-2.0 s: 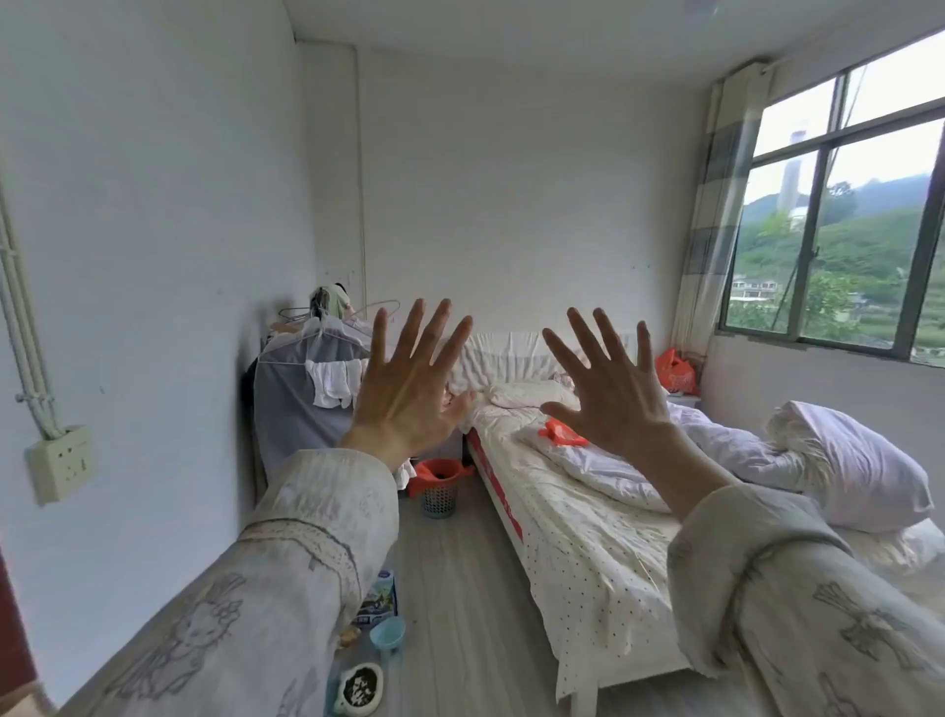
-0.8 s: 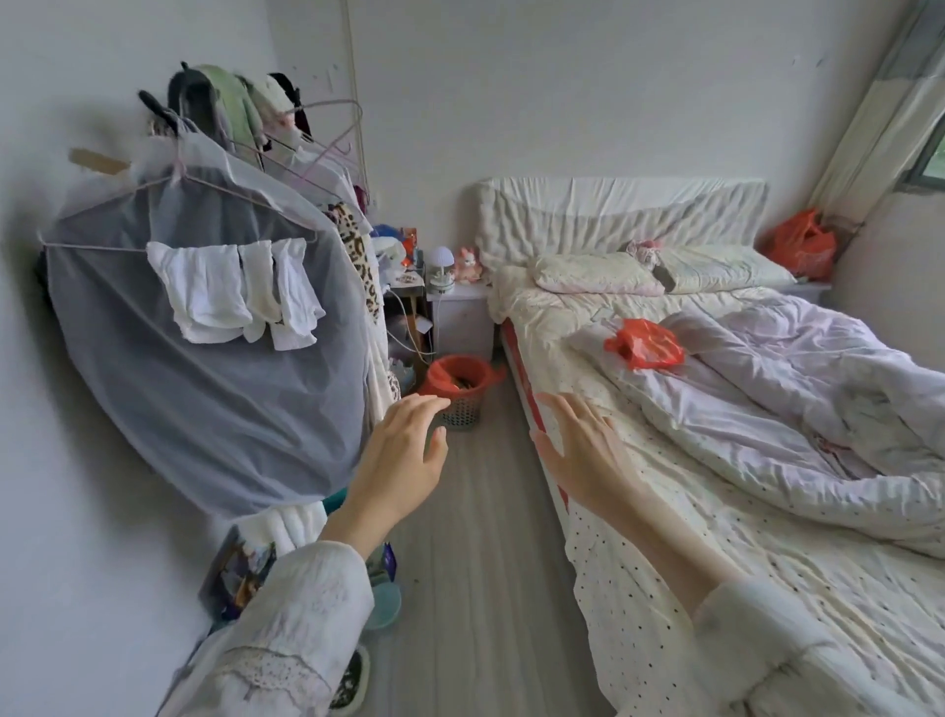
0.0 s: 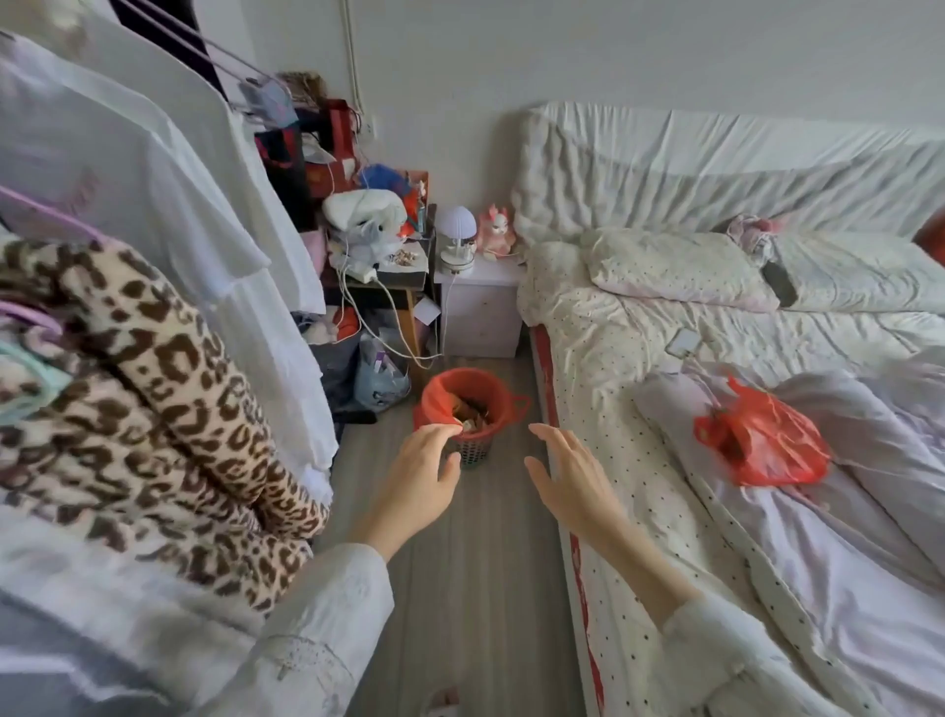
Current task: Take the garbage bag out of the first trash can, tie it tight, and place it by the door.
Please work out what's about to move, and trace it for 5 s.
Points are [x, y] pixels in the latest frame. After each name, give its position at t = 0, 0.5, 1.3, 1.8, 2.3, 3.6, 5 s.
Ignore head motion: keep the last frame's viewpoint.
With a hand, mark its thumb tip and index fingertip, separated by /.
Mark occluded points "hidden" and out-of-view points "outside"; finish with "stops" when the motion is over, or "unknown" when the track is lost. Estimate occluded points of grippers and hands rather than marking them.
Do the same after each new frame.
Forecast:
red plastic garbage bag: [467, 404] [467, 404] [467, 404] [467, 404] [465, 402] [464, 409] [471, 373]
left hand: [455, 452]/[461, 425] [445, 360]/[444, 351] [447, 454]/[456, 436] [453, 454]/[456, 440] [452, 422]/[458, 421] [431, 414]/[428, 405] [464, 327]/[466, 332]
right hand: [529, 455]/[530, 420] [505, 351]/[504, 341] [489, 425]/[486, 428] [488, 449]/[484, 438] [482, 418]/[481, 422] [500, 395]/[503, 400] [498, 348]/[495, 346]

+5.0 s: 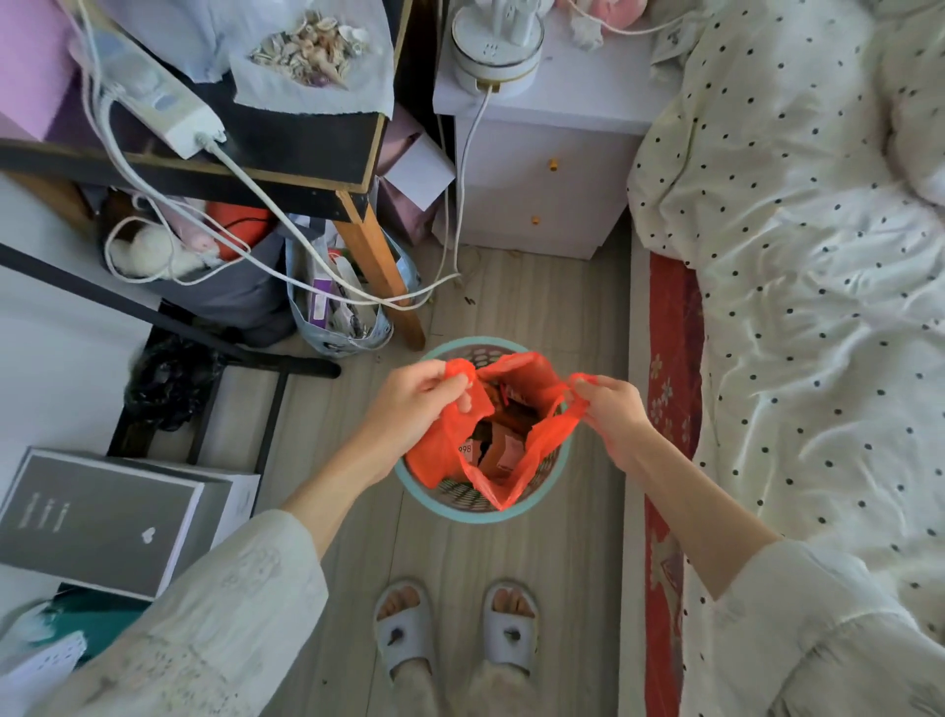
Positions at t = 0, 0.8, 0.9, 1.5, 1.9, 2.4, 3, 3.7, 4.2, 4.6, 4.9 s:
red plastic garbage bag: [490, 429] [525, 409] [530, 410] [510, 478] outside [403, 673] [423, 559] [424, 553] [430, 559] [424, 555] [419, 564]
left hand: [474, 377]/[477, 394] [510, 308]/[535, 323] [507, 310]/[534, 327] [259, 350]/[341, 403] outside [317, 632]/[325, 621] [367, 552]/[356, 526] [379, 554]/[357, 521] [344, 529]/[366, 530] [342, 532]/[354, 529] [358, 542]/[353, 537]
right hand: [571, 385]/[563, 387] [630, 377]/[610, 374] [642, 364]/[619, 363] [771, 383]/[749, 408] outside [469, 651]/[465, 664] [455, 540]/[478, 497] [474, 545]/[506, 508] [457, 553]/[459, 531] [462, 542]/[453, 536] [470, 539]/[461, 567]

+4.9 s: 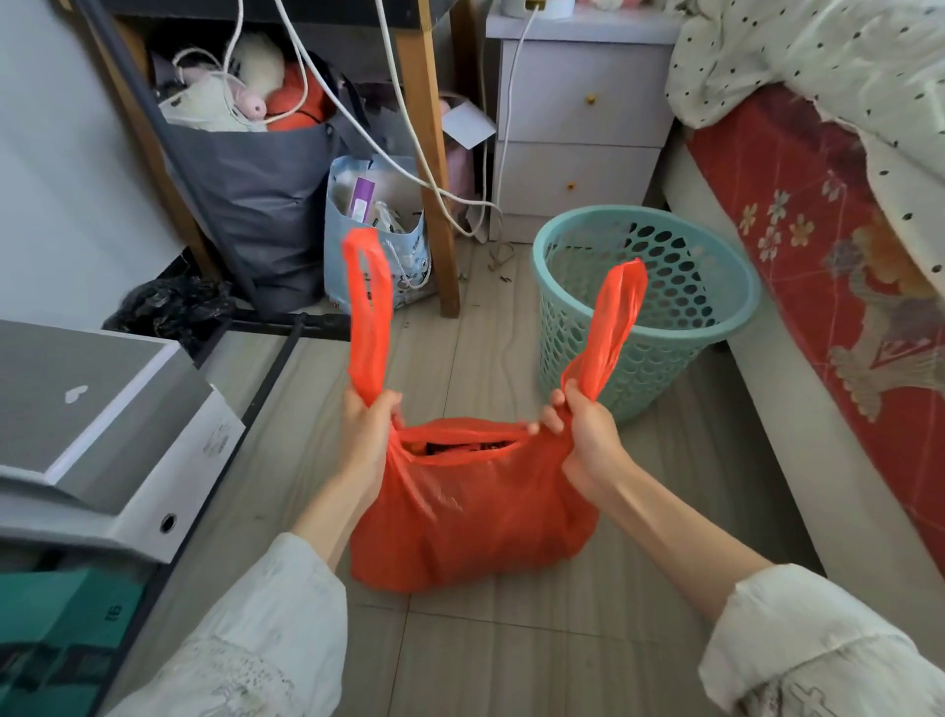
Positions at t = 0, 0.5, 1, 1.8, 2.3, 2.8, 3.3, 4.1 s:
red plastic garbage bag: [471, 503] [480, 516] [479, 554] [479, 562] [478, 559] [473, 562] [475, 573] [472, 561]
left hand: [395, 392]/[388, 374] [388, 383]/[405, 405] [428, 403]/[445, 423] [486, 465]/[463, 481] [485, 464]/[500, 480] [467, 414]/[449, 378] [447, 393]/[459, 407] [359, 440]/[375, 463]
right hand: [564, 375]/[558, 400] [536, 391]/[541, 405] [535, 439]/[528, 449] [518, 402]/[546, 452] [529, 434]/[525, 429] [516, 423]/[505, 409] [496, 443]/[483, 437] [625, 408]/[629, 454]

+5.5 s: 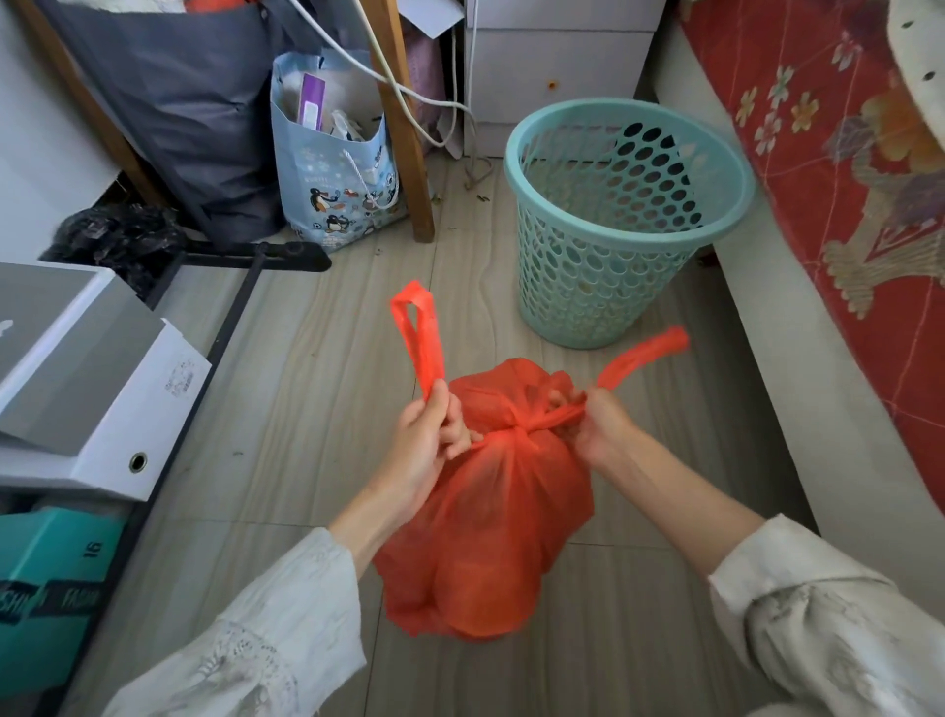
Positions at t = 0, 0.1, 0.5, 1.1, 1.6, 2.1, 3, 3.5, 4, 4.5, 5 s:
red plastic garbage bag: [487, 503] [507, 511] [491, 517] [470, 497] [478, 503] [495, 490] [490, 511] [494, 522] [488, 524] [501, 520] [516, 513]
left hand: [448, 379]/[458, 415] [485, 387]/[488, 427] [429, 379]/[440, 410] [428, 314]/[454, 333] [476, 451]/[465, 425] [517, 508]/[478, 527] [504, 457]/[512, 442] [512, 442]/[504, 445] [496, 448]/[494, 447] [484, 436]/[491, 425] [492, 430]/[479, 447]
right hand: [580, 392]/[570, 393] [598, 415]/[595, 406] [574, 359]/[570, 388] [455, 453]/[451, 438] [492, 390]/[494, 439] [512, 399]/[511, 428] [520, 466]/[515, 454] [517, 425]/[515, 418] [506, 431]/[494, 412] [502, 433]/[512, 409] [520, 404]/[520, 406]

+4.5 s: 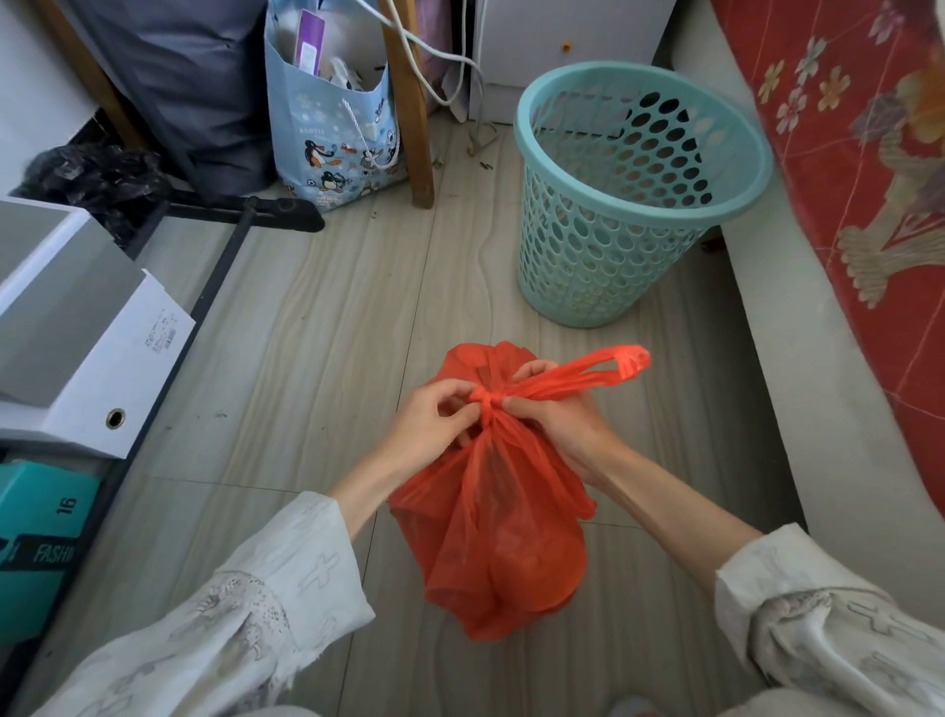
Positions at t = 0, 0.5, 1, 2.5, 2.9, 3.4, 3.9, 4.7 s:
red plastic garbage bag: [493, 494] [509, 487] [551, 481] hidden hidden hidden hidden hidden
left hand: [480, 409]/[488, 398] [489, 403]/[474, 419] [509, 433]/[489, 440] unknown
right hand: [498, 407]/[510, 383] [518, 379]/[518, 381] [570, 380]/[584, 382] unknown

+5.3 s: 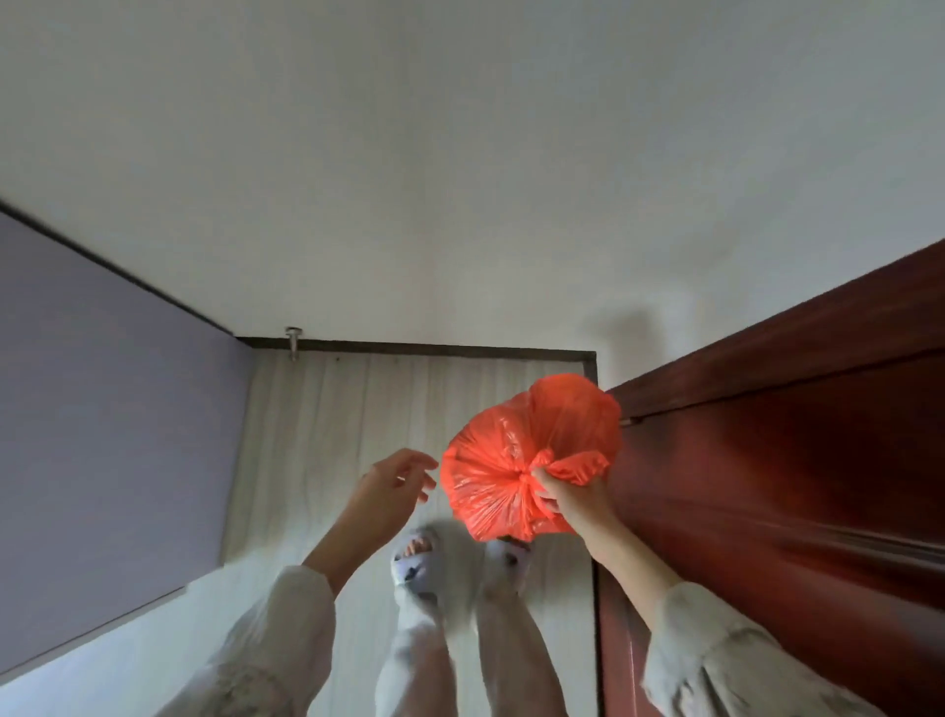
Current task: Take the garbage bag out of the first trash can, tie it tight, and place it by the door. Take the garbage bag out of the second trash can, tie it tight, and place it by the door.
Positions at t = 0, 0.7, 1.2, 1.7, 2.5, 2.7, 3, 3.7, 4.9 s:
red plastic garbage bag: [527, 458] [529, 396] [535, 397] [535, 397] hidden hidden hidden hidden hidden
left hand: [413, 469]/[437, 469] [458, 418]/[470, 419] [408, 436]/[424, 429] outside unknown
right hand: [534, 472]/[541, 478] [556, 396]/[556, 403] [516, 416]/[514, 426] [204, 678]/outside unknown

